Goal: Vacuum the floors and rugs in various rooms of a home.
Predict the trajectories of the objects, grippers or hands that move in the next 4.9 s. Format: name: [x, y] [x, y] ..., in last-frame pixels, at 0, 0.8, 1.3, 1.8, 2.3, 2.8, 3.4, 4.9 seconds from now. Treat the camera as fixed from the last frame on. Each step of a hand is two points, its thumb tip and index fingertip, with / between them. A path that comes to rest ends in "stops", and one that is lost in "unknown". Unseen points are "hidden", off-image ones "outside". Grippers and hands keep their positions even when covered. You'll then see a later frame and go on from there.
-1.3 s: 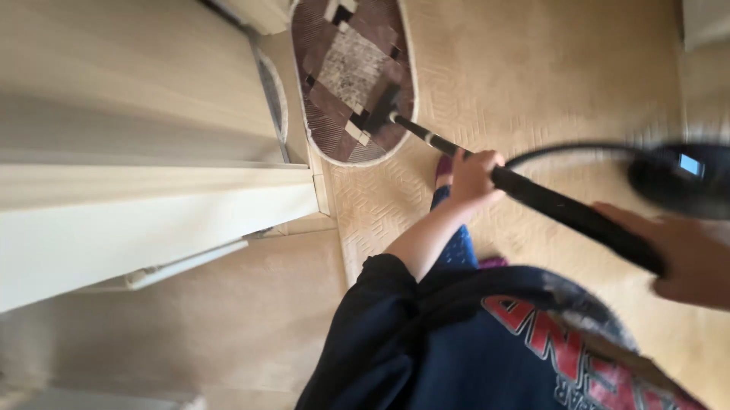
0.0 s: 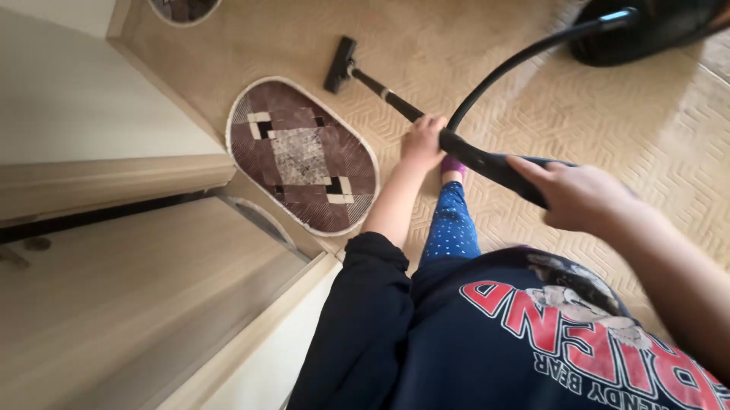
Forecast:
black vacuum wand with floor head and hose: [439, 137] [616, 246] [559, 82] [582, 208] [534, 336] [590, 289] outside outside
left hand: [445, 150]/[445, 122] [656, 274]/[668, 275] [550, 109]/[557, 105] [569, 235]/[582, 231] [521, 347]/[532, 348] [566, 309]/[577, 313] [700, 212]/outside outside

